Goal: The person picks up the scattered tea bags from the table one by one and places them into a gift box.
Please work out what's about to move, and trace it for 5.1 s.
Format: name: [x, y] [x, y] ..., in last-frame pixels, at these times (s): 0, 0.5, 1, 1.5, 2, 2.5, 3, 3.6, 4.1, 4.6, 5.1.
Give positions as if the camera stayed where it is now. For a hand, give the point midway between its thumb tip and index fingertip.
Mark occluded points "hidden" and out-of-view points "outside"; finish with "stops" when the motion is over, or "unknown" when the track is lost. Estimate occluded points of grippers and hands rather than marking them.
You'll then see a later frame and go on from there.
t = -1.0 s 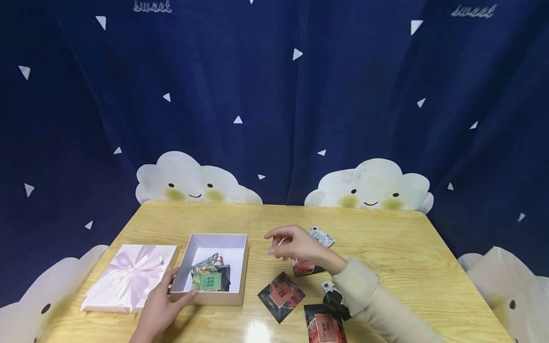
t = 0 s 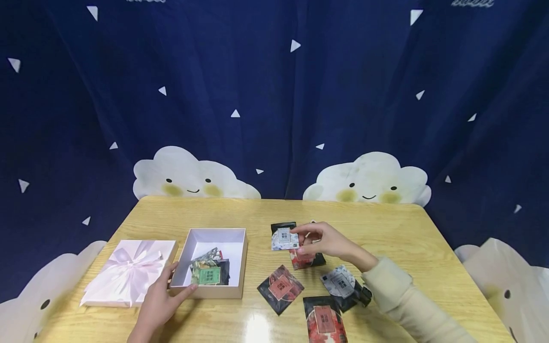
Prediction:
white and black tea bag: [344, 288] [344, 288] [344, 288] [344, 288] [344, 287] [344, 286] [344, 287] [348, 285] [343, 276] [336, 262] [326, 248]
right hand: [297, 241] [310, 249] [323, 257] [335, 263] [339, 270] [341, 274] [342, 273] [350, 263] [347, 255] [344, 242] [340, 232]

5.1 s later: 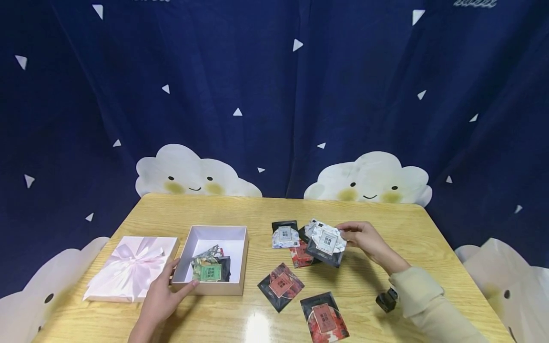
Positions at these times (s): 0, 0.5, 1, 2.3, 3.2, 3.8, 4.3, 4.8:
white and black tea bag: [326, 243] [310, 237] [293, 233] [255, 229] [223, 242] [217, 254] stops
right hand: [340, 231] [325, 224] [309, 221] [271, 216] [238, 228] [231, 236] [239, 237] [256, 236]

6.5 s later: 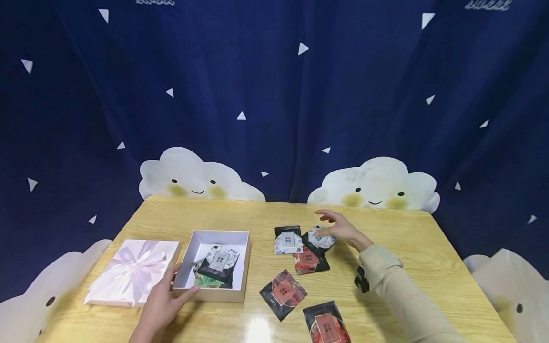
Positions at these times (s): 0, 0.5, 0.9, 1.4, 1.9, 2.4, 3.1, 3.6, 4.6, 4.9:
white and black tea bag: [319, 239] [318, 238] [317, 237] [319, 237] [323, 234] [324, 227] [317, 220] [311, 214] [272, 218] [256, 224]
right hand: [318, 222] [324, 227] [326, 233] [331, 233] [336, 226] [337, 219] [332, 211] [327, 205] [286, 207] [271, 212]

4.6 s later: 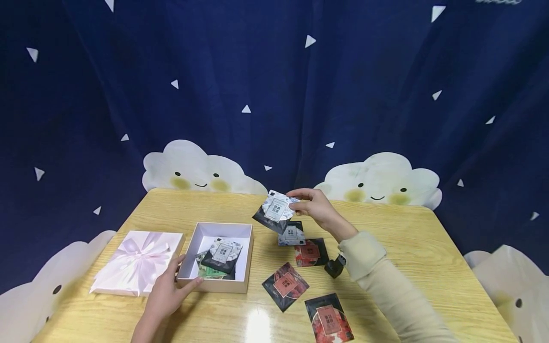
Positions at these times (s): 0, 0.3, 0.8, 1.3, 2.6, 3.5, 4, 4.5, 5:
white and black tea bag: [276, 212] [260, 217] [238, 231] [224, 247] [227, 252] stops
red and black tea bag: [311, 252] [311, 252] [311, 252] [311, 252] [311, 252] [311, 252] [314, 251] [319, 248] [322, 244]
right hand: [290, 201] [275, 206] [252, 220] [239, 235] [285, 234] [315, 237] [322, 246] [332, 239] [333, 233]

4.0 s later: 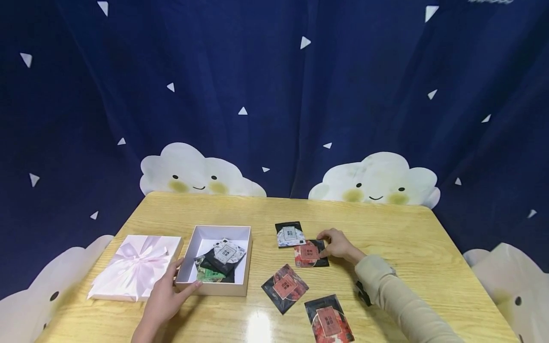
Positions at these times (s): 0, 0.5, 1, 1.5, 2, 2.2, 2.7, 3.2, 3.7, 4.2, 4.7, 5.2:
red and black tea bag: [311, 253] [316, 250] [320, 246] [306, 241] [293, 237] [285, 234] [265, 230] [245, 235] [226, 245] [218, 261] [219, 265] [219, 265]
right hand: [321, 247] [330, 239] [332, 233] [318, 227] [305, 222] [297, 220] [278, 216] [260, 220] [242, 230] [232, 241] [249, 237] [268, 233]

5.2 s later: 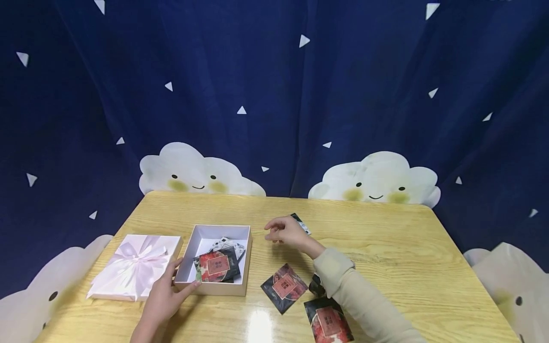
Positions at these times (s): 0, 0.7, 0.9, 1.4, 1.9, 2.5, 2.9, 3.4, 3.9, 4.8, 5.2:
white and black tea bag: [299, 223] [299, 223] [299, 223] [289, 223] [292, 228] [295, 234] [296, 233] [301, 233] [302, 232] [291, 223] [279, 220]
right hand: [267, 233] [287, 228] [291, 222] [293, 223] [297, 225] [307, 228] [312, 231] [316, 226] [319, 221] [311, 210] [302, 208]

